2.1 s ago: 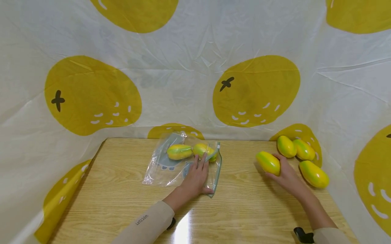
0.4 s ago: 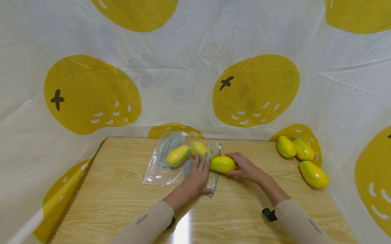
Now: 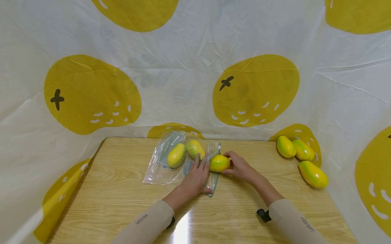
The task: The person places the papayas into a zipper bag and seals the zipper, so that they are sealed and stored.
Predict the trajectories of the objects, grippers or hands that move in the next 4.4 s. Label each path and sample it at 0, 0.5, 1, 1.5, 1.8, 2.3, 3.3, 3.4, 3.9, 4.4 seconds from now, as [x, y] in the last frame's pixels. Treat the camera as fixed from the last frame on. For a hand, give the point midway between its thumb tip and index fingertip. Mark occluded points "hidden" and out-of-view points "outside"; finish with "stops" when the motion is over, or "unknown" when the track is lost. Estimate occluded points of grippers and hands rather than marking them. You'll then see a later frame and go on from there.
yellow-green papaya: [218, 163] [214, 163] [211, 163] [210, 160] [209, 159] stops
right hand: [227, 164] [226, 163] [224, 162] [225, 159] [225, 158] [245, 161] [309, 162] [312, 162] [317, 167] [316, 171]

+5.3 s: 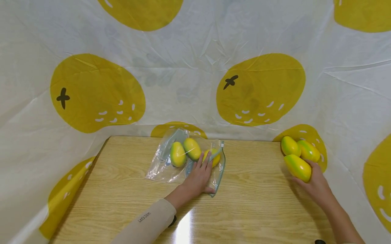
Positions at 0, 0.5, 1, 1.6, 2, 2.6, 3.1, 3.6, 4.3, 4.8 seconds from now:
yellow-green papaya: [298, 167] [270, 161] [247, 160] [234, 162] [231, 160] [226, 161] [224, 162] [217, 157] [211, 153] [210, 152]
right hand: [305, 169] [277, 163] [254, 162] [241, 164] [237, 162] [231, 162] [232, 164] [227, 161] [225, 156] [224, 155]

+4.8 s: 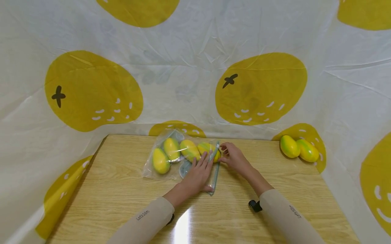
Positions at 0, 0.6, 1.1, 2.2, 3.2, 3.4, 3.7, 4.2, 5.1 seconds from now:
right hand: [223, 154] [221, 156] [221, 158] [235, 158] [291, 143] [294, 142] [294, 143] [291, 146] [289, 151]

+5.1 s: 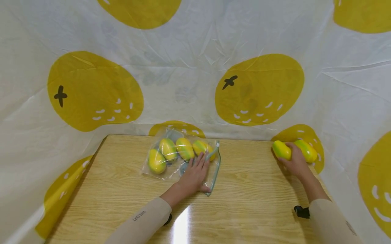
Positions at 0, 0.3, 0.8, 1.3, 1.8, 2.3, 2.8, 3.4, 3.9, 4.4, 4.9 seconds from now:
yellow-green papaya: [282, 150] [276, 152] [258, 159] [239, 164] [224, 168] [217, 169] [214, 169] [210, 170] [207, 170] [202, 170] [198, 169]
right hand: [288, 151] [283, 153] [266, 159] [246, 165] [231, 168] [223, 169] [221, 170] [219, 169] [218, 170] [214, 170] [213, 170]

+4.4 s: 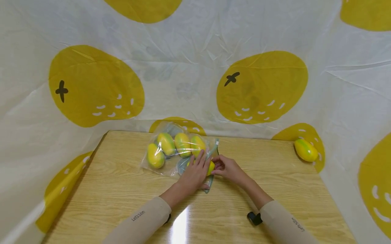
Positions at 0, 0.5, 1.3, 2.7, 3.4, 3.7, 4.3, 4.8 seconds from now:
yellow-green papaya: [306, 150] [306, 150] [306, 150] [304, 148] [295, 149] [292, 152] [273, 149] [247, 156]
right hand: [215, 168] [214, 168] [253, 160] [309, 146] [301, 150] [298, 153] [279, 152] [254, 159]

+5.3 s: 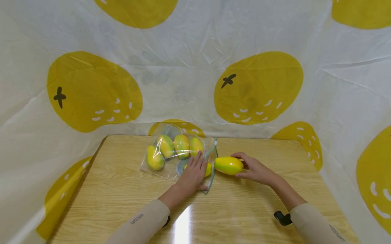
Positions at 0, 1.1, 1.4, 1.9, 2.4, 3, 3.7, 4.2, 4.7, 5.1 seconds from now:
yellow-green papaya: [229, 165] [212, 168] [208, 168] [206, 168] [202, 167] stops
right hand: [237, 166] [222, 168] [220, 168] [220, 167] [216, 165] [216, 165] [216, 164] [216, 163] [220, 149] [219, 148]

